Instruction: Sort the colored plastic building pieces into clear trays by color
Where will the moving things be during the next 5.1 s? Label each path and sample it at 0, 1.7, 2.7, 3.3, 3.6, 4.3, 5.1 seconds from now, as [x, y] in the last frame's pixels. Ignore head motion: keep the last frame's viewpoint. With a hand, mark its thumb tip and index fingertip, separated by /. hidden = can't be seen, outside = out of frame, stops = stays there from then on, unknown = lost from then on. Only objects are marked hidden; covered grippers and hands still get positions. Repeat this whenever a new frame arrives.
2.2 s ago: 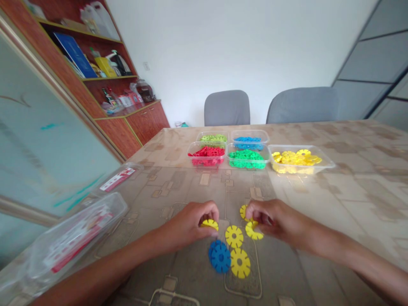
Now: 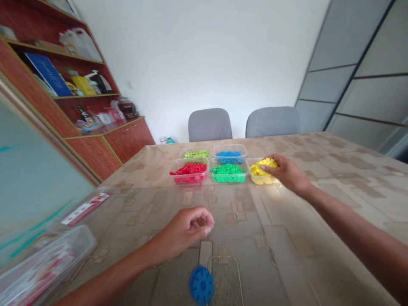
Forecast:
blue plastic snowflake discs: [201, 285] [192, 253] [198, 254] [223, 220] [225, 221] hidden hidden
left hand: [210, 231]/[211, 232] [193, 271]/[198, 256] [197, 263]/[195, 251] [224, 220]/[224, 209] [223, 216]/[221, 201] [221, 210]/[220, 197] [222, 221]/[230, 219]
right hand: [258, 168]/[261, 167] [237, 275]/[240, 293] [228, 270]/[234, 267] [229, 215]/[233, 216] [227, 216]/[225, 217] unknown

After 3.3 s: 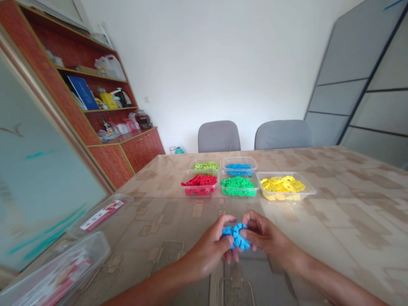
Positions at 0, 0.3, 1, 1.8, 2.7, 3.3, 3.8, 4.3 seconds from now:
left hand: [237, 236]/[236, 224] [236, 231]/[232, 215] [234, 225]/[231, 210] [234, 237]/[243, 235] [231, 241]/[247, 239] [217, 234]/[226, 229] [73, 250]/[75, 248] [179, 181]/[180, 178]

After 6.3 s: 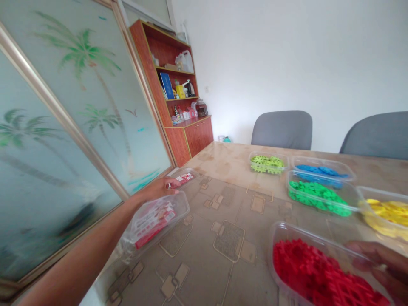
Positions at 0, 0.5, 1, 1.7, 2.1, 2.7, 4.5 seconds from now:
clear tray of red pieces: hidden hidden hidden [318, 276] [297, 250] [275, 226] [260, 181]
clear tray of yellow pieces: [388, 215] [388, 215] [388, 215] [388, 215] [388, 215] [388, 215] outside
plain clear plastic lid: [155, 221] [161, 224] [240, 217] [230, 169] [230, 160] [248, 180] [325, 240]
left hand: [180, 192]/[180, 189] [188, 198]/[186, 195] [219, 184]/[214, 186] [217, 174]/[215, 165] [210, 172]/[210, 161] [224, 187]/[223, 173] [277, 222]/[272, 205]

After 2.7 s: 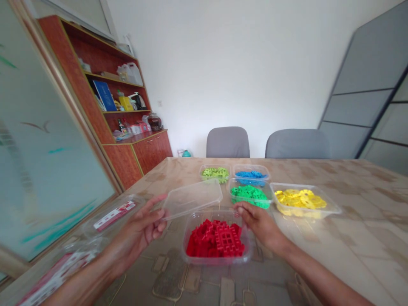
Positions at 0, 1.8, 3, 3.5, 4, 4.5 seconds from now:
clear tray of red pieces: [216, 239] [203, 196] stops
clear tray of yellow pieces: [302, 201] [301, 201] [289, 271] [256, 299] [256, 299] [258, 305]
plain clear plastic lid: [192, 198] [249, 239] [140, 263] [139, 265] [167, 235] [265, 298]
left hand: [165, 213]/[165, 196] [213, 237]/[213, 218] [127, 254]/[134, 230] [158, 235]/[156, 237] [165, 208]/[161, 211] [243, 252]/[252, 262]
right hand: [238, 210]/[233, 213] [332, 195]/[328, 202] [314, 255]/[297, 230] unknown

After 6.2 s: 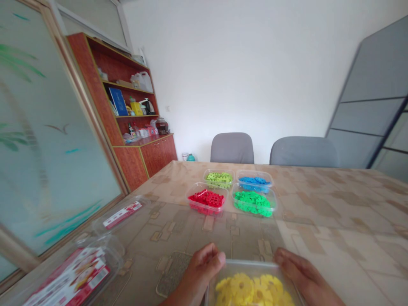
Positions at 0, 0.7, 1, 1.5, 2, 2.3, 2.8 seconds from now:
clear tray of yellow pieces: [252, 290] outside outside outside outside outside outside
plain clear plastic lid: [251, 282] outside outside outside outside outside outside
left hand: [226, 257]/[216, 269] outside/[260, 274] outside/[265, 287] outside/[263, 287] outside/[240, 268] outside/[245, 279] outside/[234, 264]
right hand: [273, 255]/[282, 278] [267, 252]/[280, 274] [277, 262]/[279, 286] outside/[277, 288] outside/[269, 258] outside/[254, 265] [287, 278]/[274, 254]

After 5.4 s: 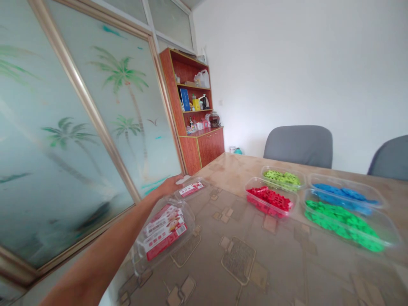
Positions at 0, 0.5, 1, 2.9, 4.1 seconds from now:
clear tray of green pieces: [343, 224] [343, 224] [344, 222] hidden outside
clear lid with red and white label: [191, 188] [192, 189] [192, 190] [239, 198] [288, 234]
left hand: [185, 184]/[185, 180] [193, 184]/[193, 180] [195, 182]/[194, 180] [223, 190]/[219, 185] [288, 208]/[286, 204]

